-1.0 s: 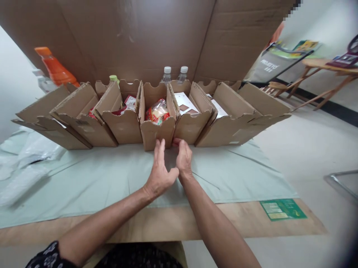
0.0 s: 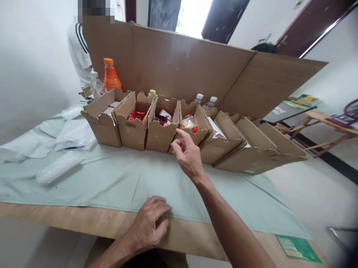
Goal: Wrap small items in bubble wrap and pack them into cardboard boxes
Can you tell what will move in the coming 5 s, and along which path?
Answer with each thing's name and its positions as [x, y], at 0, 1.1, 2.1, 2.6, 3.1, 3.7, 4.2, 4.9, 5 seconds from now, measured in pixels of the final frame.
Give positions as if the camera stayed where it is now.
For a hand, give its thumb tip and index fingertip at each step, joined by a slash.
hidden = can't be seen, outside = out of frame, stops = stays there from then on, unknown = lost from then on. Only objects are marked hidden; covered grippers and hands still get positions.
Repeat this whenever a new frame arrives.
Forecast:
cardboard box with maroon and white pouches: [163, 124] [203, 214] [207, 158] stops
long bubble wrap strip: [59, 168] [59, 168] [59, 168] [59, 168] [118, 182] [163, 196] [169, 202] [155, 199] [156, 198]
left hand: [162, 221]/[174, 214] [147, 229]/[137, 201] [167, 209]/[171, 188] [120, 187]/[123, 174] [101, 185]/[108, 182] [151, 215]/[152, 191] [119, 190]/[119, 171] [138, 199]/[142, 181] [141, 202]/[143, 188]
right hand: [173, 144]/[173, 131] outside/[255, 216] [215, 199]/[215, 195] unknown

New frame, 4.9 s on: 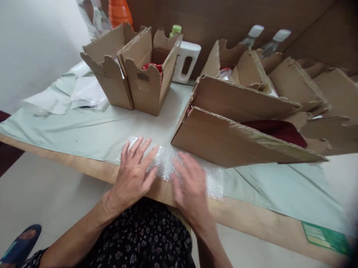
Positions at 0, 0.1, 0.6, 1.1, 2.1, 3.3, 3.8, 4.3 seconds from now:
long bubble wrap strip: [169, 165] [170, 165] [178, 166] [174, 174] [147, 147] [143, 150] [144, 152] [144, 159]
left hand: [151, 163]/[156, 146] [154, 166]/[158, 153] [138, 156]/[139, 145] [127, 147]/[129, 144] [140, 169]/[142, 153] [135, 174]/[134, 159] [134, 164]/[137, 156] [134, 161]/[135, 153]
right hand: [176, 173]/[171, 157] [160, 170]/[156, 157] [241, 188]/[240, 180] [215, 195]/[220, 193] [168, 186]/[168, 167] [155, 173]/[147, 169] [154, 175]/[147, 168] [151, 174]/[147, 165]

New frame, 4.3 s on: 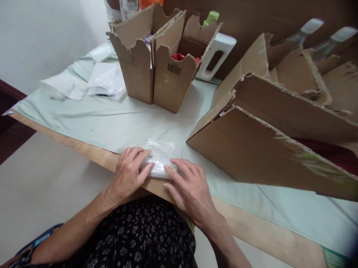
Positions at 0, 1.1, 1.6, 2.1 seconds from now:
cardboard box with maroon and white pouches: [279, 139] [245, 144] [249, 162] [251, 159]
long bubble wrap strip: [160, 159] hidden [349, 148] [258, 143]
left hand: [150, 160]/[151, 152] [228, 134]/[254, 123] [208, 146]/[229, 145] [208, 148]/[226, 146]

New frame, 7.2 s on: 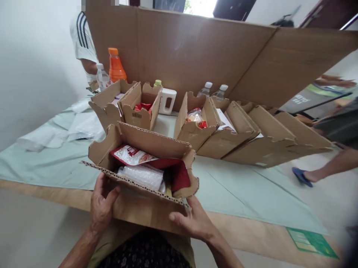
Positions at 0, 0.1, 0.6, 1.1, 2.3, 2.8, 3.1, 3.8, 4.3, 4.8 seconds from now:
cardboard box with maroon and white pouches: [145, 170] [153, 164] [166, 176] [183, 162] [167, 125] [172, 119] [172, 118] [169, 110] stops
cardboard box with bright red packet: [142, 106] [142, 106] [142, 106] [142, 106] [142, 106] [142, 106] [142, 106] [142, 106] [142, 106] [137, 113]
left hand: [121, 181]/[114, 171] [131, 177]/[121, 163] [132, 179]/[126, 165] [147, 158]/[145, 139] [149, 150]/[150, 144] [154, 144]/[153, 138] [156, 147]/[153, 138] [137, 168]/[140, 160] [103, 114]/[105, 104] [95, 118]/[98, 117]
right hand: [167, 210]/[174, 172] [173, 204]/[178, 168] [187, 217]/[193, 187] [194, 183]/[194, 176] [173, 153]/[175, 158] [176, 157]/[174, 149] [176, 157]/[173, 149] [163, 154]/[161, 152] [138, 117]/[135, 101] [139, 115]/[135, 118]

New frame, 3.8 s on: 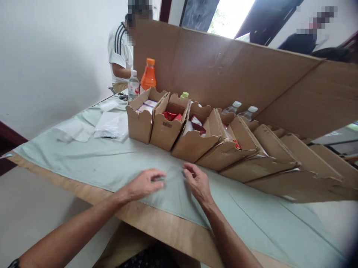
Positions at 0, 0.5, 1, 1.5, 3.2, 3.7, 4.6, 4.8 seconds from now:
cardboard box with bright red packet: [169, 121] [169, 121] [166, 122] [163, 150] [221, 168] stops
short bubble wrap sheet: [74, 131] [74, 131] [74, 131] [74, 131] [74, 131] [78, 128] [195, 247] [201, 239]
left hand: [160, 179]/[163, 170] [135, 119]/[138, 109] [128, 121]/[131, 120] [125, 139]/[114, 121] [104, 140]/[108, 135] [67, 128]/[69, 122] [186, 262]/[180, 251] [176, 237]/[174, 233]
right hand: [185, 168]/[182, 165] [170, 127]/[170, 112] [169, 125]/[163, 127] [171, 172]/[165, 183] unknown

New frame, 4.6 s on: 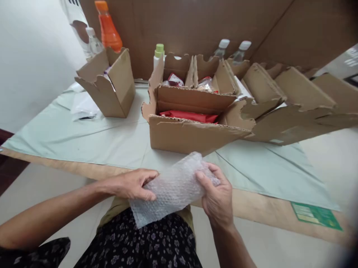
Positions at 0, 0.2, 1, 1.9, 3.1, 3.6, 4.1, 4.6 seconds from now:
short bubble wrap sheet: [171, 190] [178, 182] [173, 163] [168, 164] [135, 154] [135, 158] [136, 162] [131, 162]
left hand: [157, 199]/[154, 193] [149, 184]/[151, 183] [150, 146]/[146, 126] [138, 163]/[135, 158] [131, 171]/[128, 154] [127, 173]/[130, 166] [127, 174]/[129, 164] [121, 167]/[117, 155]
right hand: [197, 169]/[197, 166] [212, 172]/[217, 175] [212, 160]/[215, 149] [202, 167]/[203, 163] [153, 176]/[144, 168] [145, 168]/[141, 165] [144, 169]/[138, 167] [143, 163]/[135, 161]

